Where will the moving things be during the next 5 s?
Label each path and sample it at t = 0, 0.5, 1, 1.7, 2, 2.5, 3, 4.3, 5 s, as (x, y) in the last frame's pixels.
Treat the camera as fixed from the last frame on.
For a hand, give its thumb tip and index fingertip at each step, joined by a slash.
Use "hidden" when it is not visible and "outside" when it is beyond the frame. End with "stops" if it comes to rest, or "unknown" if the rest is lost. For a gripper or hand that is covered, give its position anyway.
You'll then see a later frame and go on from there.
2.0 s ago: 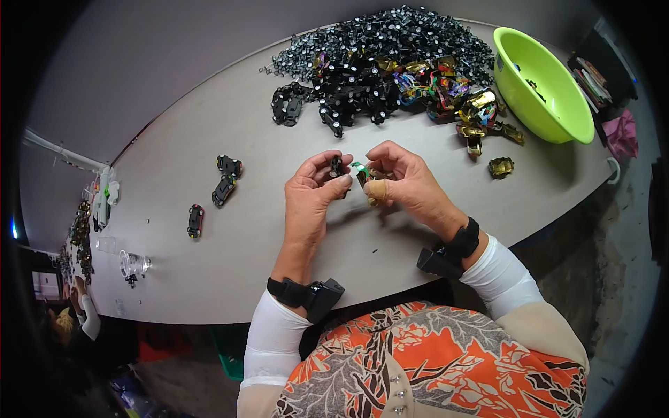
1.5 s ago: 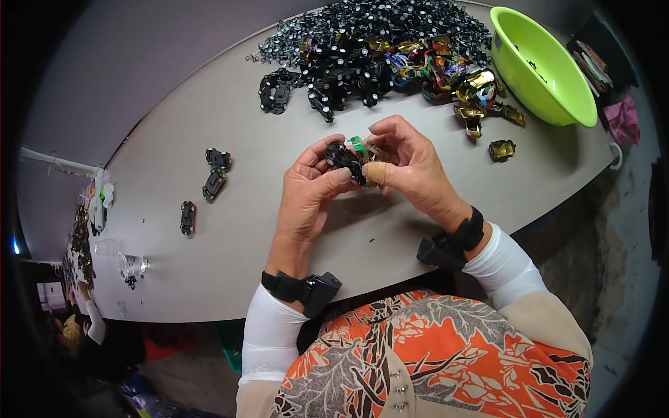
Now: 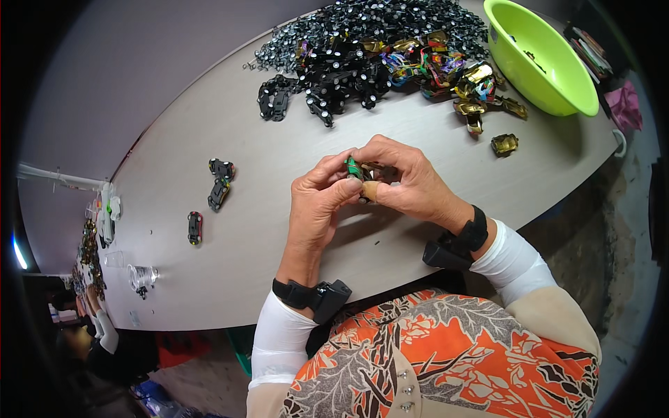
black toy car chassis: (355, 180) (355, 186) (361, 192) (339, 173) (347, 185) (363, 198) (359, 207) (195, 180) (195, 180)
green and gold car shell: (355, 170) (363, 175) (372, 189) (358, 181) hidden hidden hidden hidden hidden
small metal hand tool: hidden (383, 166) (378, 171) (371, 178) (385, 161) (382, 193) hidden (406, 128) (403, 136)
left hand: (359, 180)/(354, 150) (359, 183)/(362, 162) (375, 201)/(370, 191) (341, 169)/(338, 160) (354, 173)/(358, 165) (377, 206)/(378, 197) (366, 213)/(367, 209) (334, 153)/(321, 112) (273, 154)/(266, 136)
right hand: (364, 185)/(354, 164) (376, 177)/(372, 165) (386, 191)/(383, 191) (378, 180)/(373, 176) (387, 167)/(382, 161) (386, 194)/(382, 187) (376, 202)/(372, 196) (410, 134)/(404, 126) (408, 140)/(399, 133)

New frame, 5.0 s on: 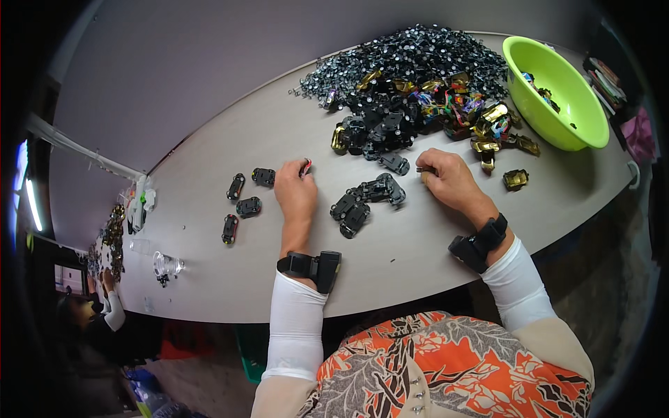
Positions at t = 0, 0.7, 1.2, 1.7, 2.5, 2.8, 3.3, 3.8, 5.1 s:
black toy car chassis: (354, 218) (349, 213) (345, 209) (368, 191) (371, 193) (374, 195) (378, 199) (380, 213) (363, 204)
green and gold car shell: hidden (387, 209) (411, 187) (400, 180) (393, 182) (384, 188) (384, 192) (385, 200) (376, 216)
small metal hand tool: (424, 169) hidden hidden hidden (403, 192) (396, 200) (397, 204) (397, 205) (395, 200)
left hand: (309, 175)/(304, 158) (375, 196)/(372, 169) (346, 211)/(339, 189) (368, 202)/(372, 172) (372, 200)/(368, 169) (380, 208)/(376, 177) (384, 210)/(384, 184) (383, 210)/(385, 192) (360, 199)/(360, 184)
right hand: (428, 173)/(421, 166) (397, 210)/(394, 200) (426, 192)/(422, 181) (406, 192)/(401, 172) (394, 202)/(395, 178) (393, 208)/(389, 181) (392, 210)/(385, 189) (391, 215)/(387, 193) (401, 201)/(396, 197)

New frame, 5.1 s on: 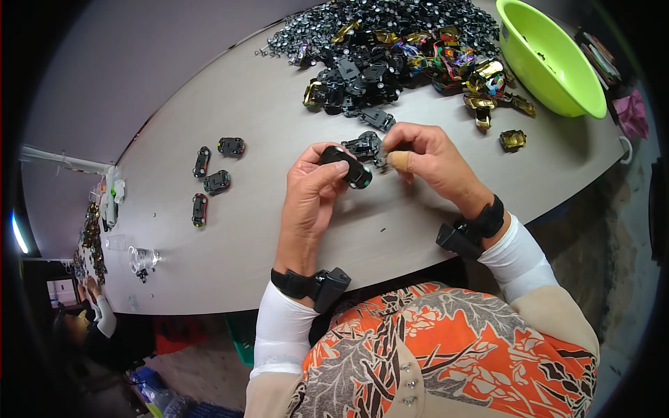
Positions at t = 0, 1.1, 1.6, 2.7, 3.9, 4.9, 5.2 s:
black toy car chassis: (346, 167) (360, 189) (216, 176) stops
black toy car chassis: hidden (338, 171) (338, 171) (321, 175) (355, 186) (337, 163) (357, 169)
red, white and gold car shell: hidden hidden hidden hidden (397, 143) (369, 160) (365, 156)
multicolored and gold car shell: (483, 117) (483, 117) (478, 107) (440, 114) (464, 115) stops
left hand: (342, 161)/(341, 144) (367, 195)/(371, 185) (212, 166)/(196, 155) (304, 182)/(326, 163) (357, 170)/(350, 157) (366, 175)/(361, 153) (354, 167)/(353, 138)
right hand: (390, 162)/(385, 158) (379, 188)/(380, 184) (486, 113)/(483, 100) (448, 111)/(449, 99) (405, 129)/(401, 121) (391, 179)/(387, 166) (375, 178)/(368, 156)

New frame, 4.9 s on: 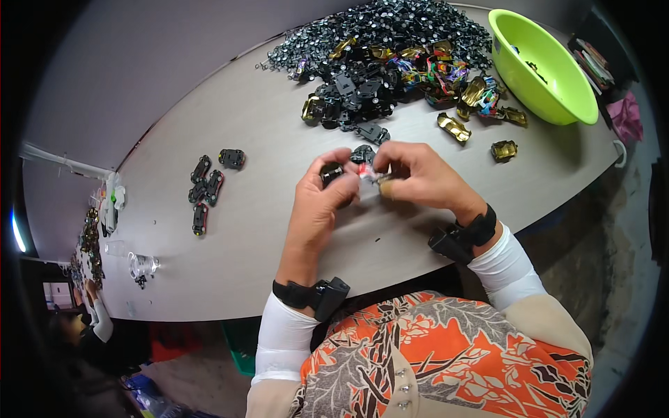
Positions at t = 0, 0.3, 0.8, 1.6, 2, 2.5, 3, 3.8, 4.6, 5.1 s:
black toy car chassis: (333, 176) (353, 181) (360, 183) (352, 172) (351, 173) (359, 176) (364, 176) (354, 192) (358, 192) (362, 195)
red, white and gold car shell: (365, 172) (361, 169) (365, 169) (372, 159) (372, 158) (361, 170) (363, 174) (360, 176) hidden hidden
left hand: (362, 187)/(357, 166) (350, 179)/(350, 152) (358, 187)/(359, 161) (342, 175)/(338, 148) (344, 177)/(341, 149) (358, 187)/(353, 158) (361, 186)/(360, 156) (364, 194)/(363, 178) stops
right hand: (386, 191)/(381, 178) (370, 189)/(364, 169) (369, 189)/(365, 166) (375, 178)/(371, 140) (374, 179)/(370, 145) (372, 190)/(358, 159) (372, 190)/(360, 163) (382, 179)/(381, 177) (381, 187)/(379, 187) (384, 184)/(380, 184)

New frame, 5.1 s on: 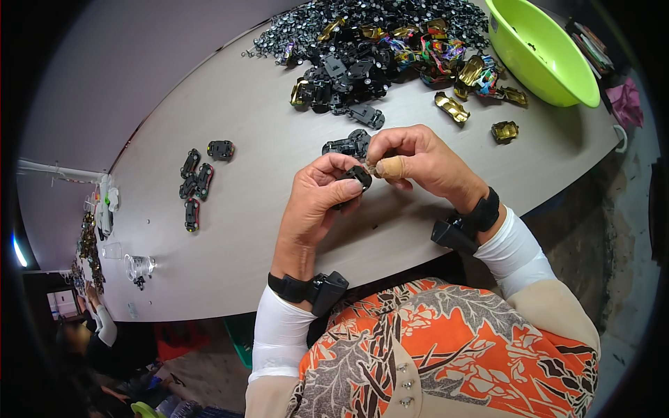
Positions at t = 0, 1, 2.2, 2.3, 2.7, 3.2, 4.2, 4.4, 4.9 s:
black toy car chassis: (354, 182) (354, 178) (357, 182) (358, 184) (359, 186) (245, 164) (207, 186) stops
black toy car chassis: (339, 149) (339, 149) (339, 149) (339, 149) (339, 149) (339, 149) (330, 156) (345, 161) (365, 170)
multicolored and gold car shell: (452, 108) (452, 108) (452, 108) (452, 108) (452, 108) (452, 108) (427, 124) (409, 132) (376, 158)
left hand: (359, 183)/(358, 166) (364, 178)/(359, 168) (361, 179)/(366, 168) (363, 184)/(367, 171) (368, 193)/(371, 186) (253, 168)/(248, 156) (330, 162)/(333, 146) (345, 170)/(350, 154) (365, 164)/(364, 153)
right hand: (379, 169)/(375, 168) (378, 166)/(376, 166) (388, 171)/(381, 170) (385, 174)/(378, 174) (379, 184)/(375, 182) (406, 136)/(397, 123) (432, 115)/(435, 101) (415, 126)/(411, 113) (385, 152)/(380, 138)

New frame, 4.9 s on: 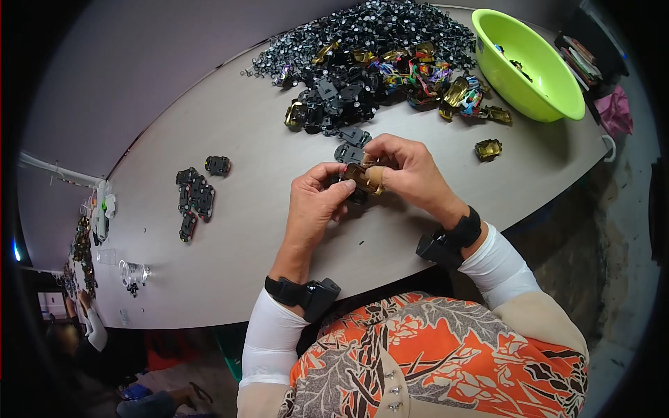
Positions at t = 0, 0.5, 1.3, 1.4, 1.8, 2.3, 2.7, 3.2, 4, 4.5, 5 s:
black toy car chassis: (352, 188) (342, 193) (343, 175) (344, 175) (344, 177) (345, 175) (344, 180) (344, 179) (345, 189) (351, 198) (339, 188)
multicolored and gold car shell: (363, 177) (345, 175) (365, 167) (368, 166) (373, 152) (352, 168) (351, 170) (348, 174) (356, 182) (357, 187) (357, 191)
small metal hand tool: hidden (379, 169) hidden hidden hidden (373, 181) (368, 183) (370, 183) (372, 184) (371, 179) (370, 174)
left hand: (352, 182)/(352, 173) (333, 180)/(336, 170) (350, 188)/(346, 159) (345, 185)/(343, 158) (339, 180)/(344, 160) (347, 185)/(345, 162) (352, 189)/(348, 162) (355, 190)/(351, 164) (356, 195)/(355, 181) (366, 207)/(365, 201) (339, 186)/(333, 171)
right hand: (371, 172)/(366, 158) (374, 177)/(366, 159) (370, 185)/(365, 164) (375, 179)/(371, 157) (376, 171)/(375, 147) (366, 184)/(365, 169) (362, 190)/(357, 165) (361, 195)/(352, 169) (377, 184)/(377, 186) (369, 195)/(367, 191) (373, 177)/(366, 168)

